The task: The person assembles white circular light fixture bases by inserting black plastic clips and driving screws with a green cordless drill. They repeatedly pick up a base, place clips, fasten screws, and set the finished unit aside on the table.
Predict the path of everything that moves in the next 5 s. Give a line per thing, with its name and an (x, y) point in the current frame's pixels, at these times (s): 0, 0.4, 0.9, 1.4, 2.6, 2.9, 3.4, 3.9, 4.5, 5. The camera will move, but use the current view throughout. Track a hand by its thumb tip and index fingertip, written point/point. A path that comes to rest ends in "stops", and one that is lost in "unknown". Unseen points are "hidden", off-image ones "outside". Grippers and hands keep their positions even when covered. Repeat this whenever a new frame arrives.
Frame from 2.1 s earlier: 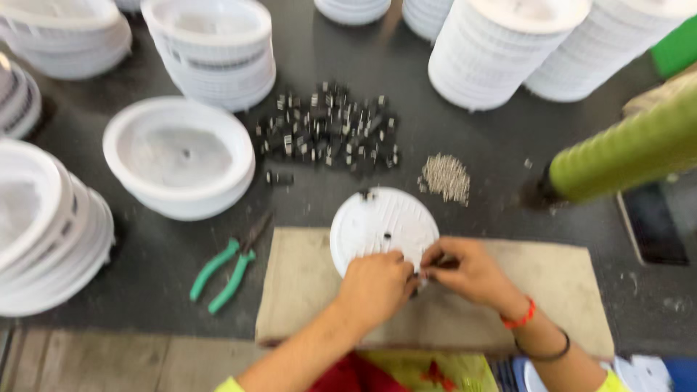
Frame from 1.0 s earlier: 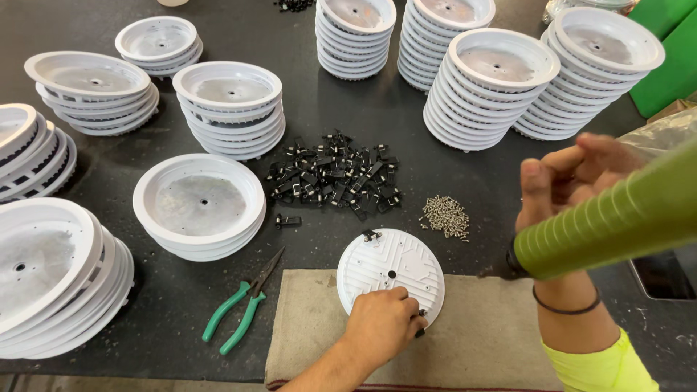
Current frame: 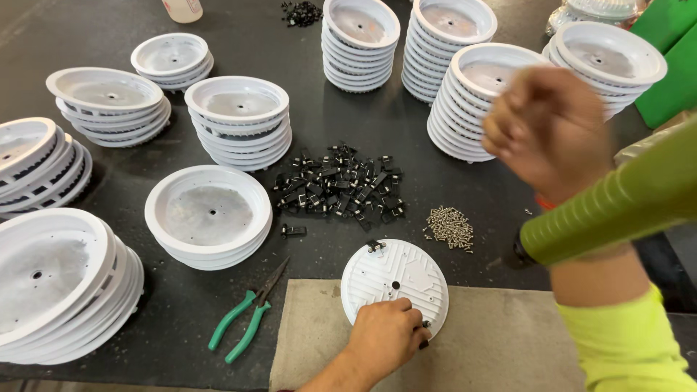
green electric screwdriver: (621, 205) (628, 287) (610, 313) (590, 331) (540, 300) (544, 267) (636, 244) (666, 236) (592, 174) (592, 174)
black plastic spring clip: (425, 334) (426, 333) (423, 331) (423, 331) (424, 327) (425, 326) (430, 309) stops
left hand: (426, 333)/(413, 332) (428, 332)/(414, 330) (425, 329)/(411, 327) (424, 331)/(408, 328) (437, 336)/(430, 334) (431, 338)/(420, 326) (435, 324)/(425, 297) (139, 358)/(99, 333) outside/(130, 336) outside/(154, 322)
right hand: (558, 78)/(535, 115) (637, 305)/(644, 233) (569, 316)/(569, 301) (545, 330)/(544, 309) (480, 305)/(501, 288) (476, 291)/(492, 271) (592, 262)/(597, 245) (569, 273)/(559, 262) (538, 246)/(543, 239) (538, 244)/(543, 240)

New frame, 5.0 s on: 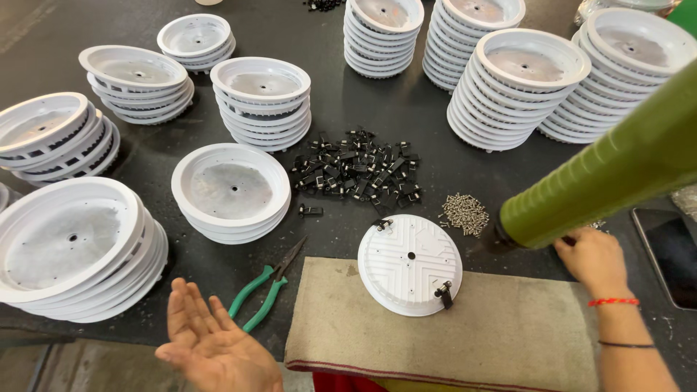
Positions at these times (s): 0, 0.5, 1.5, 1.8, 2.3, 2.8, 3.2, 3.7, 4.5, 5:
green electric screwdriver: (615, 163) (615, 163) (615, 163) (615, 163) (638, 203) (614, 258) (610, 265) (610, 266) (638, 227) (677, 223)
white round fixture base with black clips: (411, 264) (411, 264) (409, 259) (409, 259) (409, 261) (410, 260) (412, 260) (414, 261) (409, 274) (405, 277)
black plastic spring clip: (444, 294) (444, 294) (444, 294) (444, 294) (444, 294) (444, 294) (444, 294) (444, 294) (433, 317) (430, 319)
left hand: (157, 354)/(177, 291) (302, 286)/(299, 247) (430, 312)/(403, 262) (431, 313)/(403, 263) (428, 312)/(402, 263) (431, 314)/(404, 264) (433, 313)/(406, 264) (437, 315)/(409, 264) (441, 328)/(434, 303) (432, 328)/(425, 308)
right hand: (553, 239)/(559, 235) (546, 236)/(549, 235) (453, 298)/(445, 292) (452, 292)/(446, 289) outside/(647, 175) (513, 257)/(539, 239) (510, 268)/(533, 249) (477, 271)/(504, 254) (680, 282)/(643, 185) outside/(609, 229)

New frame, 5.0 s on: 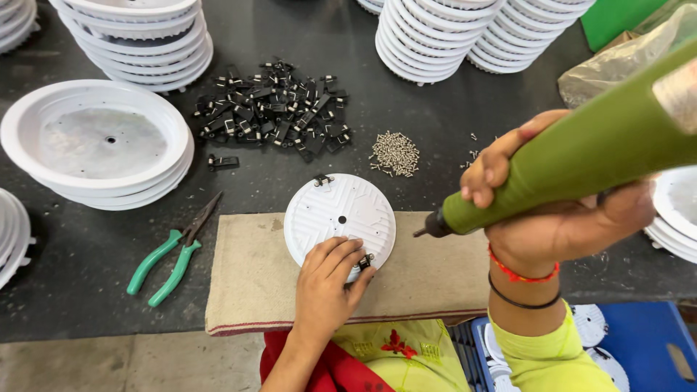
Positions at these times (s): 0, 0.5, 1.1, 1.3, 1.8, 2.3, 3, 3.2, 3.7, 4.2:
green electric screwdriver: (583, 147) (515, 202) (505, 223) (502, 206) (496, 209) (481, 245) (536, 147) (545, 143) (557, 120) (442, 22)
white round fixture base with black clips: (340, 224) (328, 227) (325, 227) (324, 229) (322, 230) (317, 225) (347, 290) (355, 283) (369, 279) (352, 292)
black plastic spring clip: (364, 262) (367, 260) (368, 261) (369, 260) (369, 260) (371, 260) (371, 293) (370, 302) (370, 327) hidden
left hand: (370, 269)/(361, 252) (376, 269)/(366, 251) (379, 269)/(370, 251) (379, 268)/(370, 250) (380, 268)/(370, 250) (382, 268)/(372, 250) (369, 339)/(383, 320) (380, 332)/(385, 316) (361, 336)/(370, 314) (253, 276)/(265, 256)
right hand: (648, 194)/(526, 155) (616, 248)/(490, 197) (600, 274)/(470, 203) (611, 244)/(466, 197) (580, 257)/(466, 194) (468, 275)/(455, 221) (577, 137)/(545, 109) (555, 146)/(531, 122) (457, 169)/(464, 135) (446, 277)/(394, 283)

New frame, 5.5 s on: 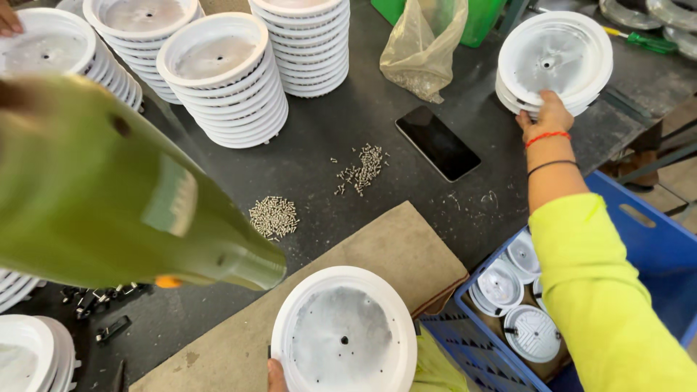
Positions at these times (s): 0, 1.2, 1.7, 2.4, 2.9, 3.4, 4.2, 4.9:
white round fixture base with black clips: (343, 338) (541, 141) (514, 148) stops
black smartphone: (438, 144) (438, 144) (432, 137) (390, 87) (440, 78) (392, 62) (382, 64) (382, 64)
right hand: (544, 70)/(551, 79) (588, 137)/(585, 137) (427, 166)/(460, 129) (382, 83)/(387, 84) (434, 62)/(458, 66) (376, 57)/(381, 58) (354, 195)/(351, 182) (381, 224)/(379, 213)

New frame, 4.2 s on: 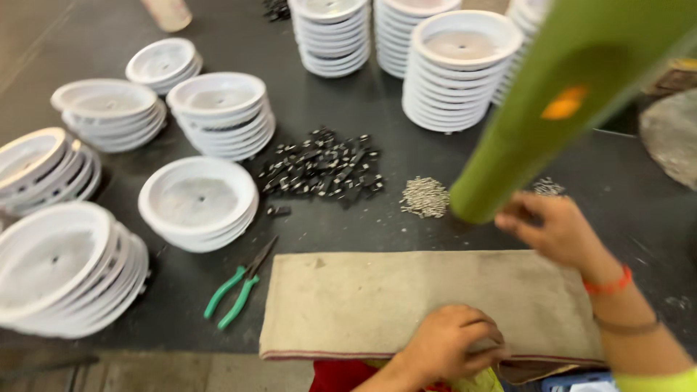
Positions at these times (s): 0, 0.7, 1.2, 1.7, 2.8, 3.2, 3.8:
green electric screwdriver: (566, 93) (566, 93) (566, 93) (566, 93) (562, 193) (545, 226) (527, 220)
white round fixture base: (197, 196) (197, 196) (197, 196) (203, 163) (396, 277) (385, 271) (384, 262)
left hand: (499, 354)/(491, 342) (407, 151)/(404, 143) (290, 208)/(280, 188) (201, 190)/(195, 184) (370, 253)/(374, 241) (365, 241)/(374, 231) (374, 226)/(372, 219)
right hand: (501, 218)/(503, 205) (504, 261)/(507, 250) (507, 258)/(510, 248) (510, 257)/(512, 247) (499, 210)/(514, 192) (473, 248)/(487, 226) (472, 243)/(487, 222)

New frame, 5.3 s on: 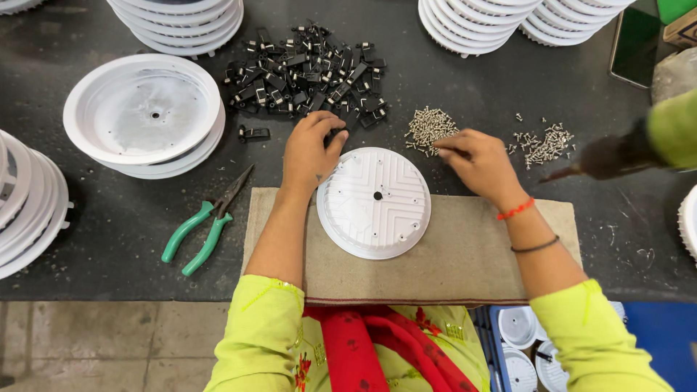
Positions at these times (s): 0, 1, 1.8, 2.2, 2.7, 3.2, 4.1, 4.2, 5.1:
small silver screw: hidden hidden (442, 157) (438, 223) (435, 225) (435, 224) (438, 260) (438, 260) (433, 233)
left hand: (346, 132)/(343, 123) (358, 132)/(353, 123) (352, 119)/(349, 113) (355, 119)/(351, 113) (359, 120)/(355, 114) stops
right hand: (443, 151)/(438, 143) (442, 162)/(438, 152) (451, 161)/(445, 153) (447, 224)/(446, 214) (443, 228)/(442, 219) (439, 227)/(441, 219) (454, 243)/(451, 232) (453, 261)/(446, 247) (445, 234)/(444, 224)

